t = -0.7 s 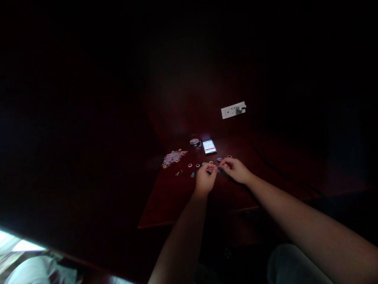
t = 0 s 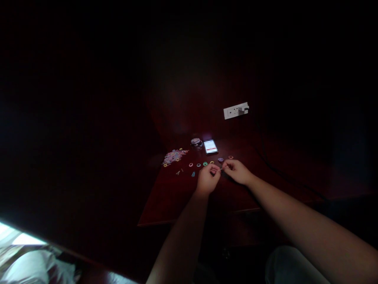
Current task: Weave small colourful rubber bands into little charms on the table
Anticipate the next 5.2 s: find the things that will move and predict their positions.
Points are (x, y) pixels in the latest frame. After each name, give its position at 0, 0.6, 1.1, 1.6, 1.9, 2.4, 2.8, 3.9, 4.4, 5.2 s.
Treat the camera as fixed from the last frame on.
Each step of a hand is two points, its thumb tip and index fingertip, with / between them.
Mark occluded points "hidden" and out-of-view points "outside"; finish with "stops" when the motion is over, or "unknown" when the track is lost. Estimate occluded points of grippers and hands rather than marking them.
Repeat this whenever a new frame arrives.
right hand: (222, 169)/(224, 171) (238, 160)/(237, 157) (230, 162)/(229, 162) (222, 168)/(220, 169) (224, 166)/(222, 170) (223, 168)/(220, 169) (224, 166)/(222, 167) (222, 170)/(221, 169) (222, 170)/(224, 172) (222, 170)/(223, 172)

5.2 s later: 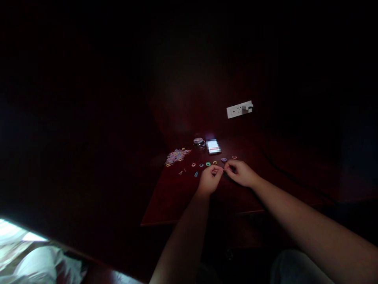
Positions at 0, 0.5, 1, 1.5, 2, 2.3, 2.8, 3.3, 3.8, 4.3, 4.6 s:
small woven rubber band piece: (224, 169) (224, 168) (224, 168) (242, 160) (239, 162) stops
left hand: (222, 171)/(223, 171) (221, 170)/(221, 171) (221, 171)/(222, 173) (220, 170)/(221, 172) (220, 170)/(221, 172) (220, 170)/(221, 172) (219, 170)/(221, 171) (219, 170)/(221, 171) (219, 170)/(221, 172) (214, 171)/(216, 170) (181, 173)/(177, 168)
right hand: (226, 170)/(227, 173) (226, 168)/(227, 171) (226, 166)/(227, 170) (244, 158)/(245, 162) (241, 161)/(241, 163) (241, 161)/(241, 163) (238, 162)/(239, 161) (239, 164)/(240, 165) (240, 161)/(240, 161) (236, 163)/(237, 159) (236, 162)/(236, 164)

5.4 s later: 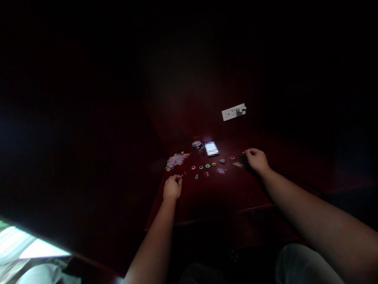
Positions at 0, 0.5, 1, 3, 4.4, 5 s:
yellow rubber band strand: (181, 177) (181, 176) (182, 176) (182, 175) (219, 167) (219, 169)
left hand: (181, 180)/(182, 178) (181, 180)/(182, 178) (181, 180)/(183, 177) (181, 179)/(182, 176) (217, 168)/(217, 165) (217, 170)/(215, 168)
right hand: (245, 150)/(242, 154) (244, 153)/(241, 156) (243, 151)/(241, 152) (249, 146)/(246, 148) (223, 170)/(222, 166) (223, 171)/(222, 172)

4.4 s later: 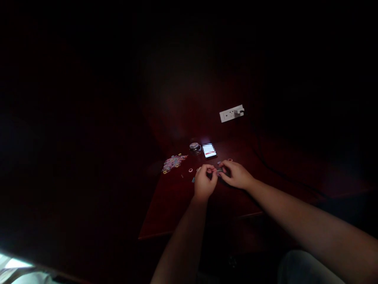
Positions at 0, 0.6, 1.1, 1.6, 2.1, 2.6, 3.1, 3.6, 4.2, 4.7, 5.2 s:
yellow rubber band strand: (217, 171) (216, 173) (216, 172) (217, 172) (216, 171) (180, 177) stops
left hand: (215, 171)/(214, 169) (214, 174)/(213, 171) (215, 173)/(213, 171) (214, 172)/(212, 171) (213, 173)/(210, 171) (180, 176)/(179, 174) (180, 176)/(179, 174) (212, 168)/(213, 166) (216, 170)/(217, 170) stops

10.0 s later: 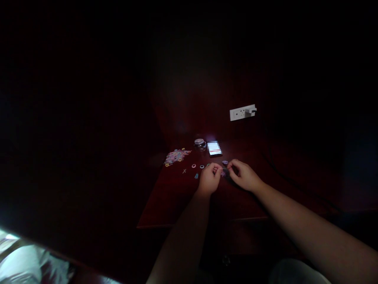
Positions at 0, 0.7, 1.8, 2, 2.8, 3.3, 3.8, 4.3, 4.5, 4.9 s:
yellow rubber band strand: (184, 170) (184, 170) (184, 170) (184, 170) (184, 170) (182, 172) (214, 166) (222, 171) stops
pink rubber band strand: (225, 168) (224, 169) (245, 165) (245, 166) (241, 164) hidden hidden hidden hidden hidden
left hand: (220, 169)/(221, 170) (220, 169)/(221, 170) (218, 168)/(218, 168) (218, 168)/(218, 169) (180, 173)/(180, 171) (180, 171)/(181, 174) (213, 168)/(214, 169) (219, 171)/(220, 172) (219, 172)/(220, 172) (221, 174)/(220, 168)
right hand: (230, 170)/(229, 171) (228, 171)/(227, 172) (246, 167)/(245, 168) (246, 166)/(245, 168) (243, 162)/(243, 166) (238, 164)/(239, 168) (225, 171)/(224, 170) (225, 172)/(225, 174) stops

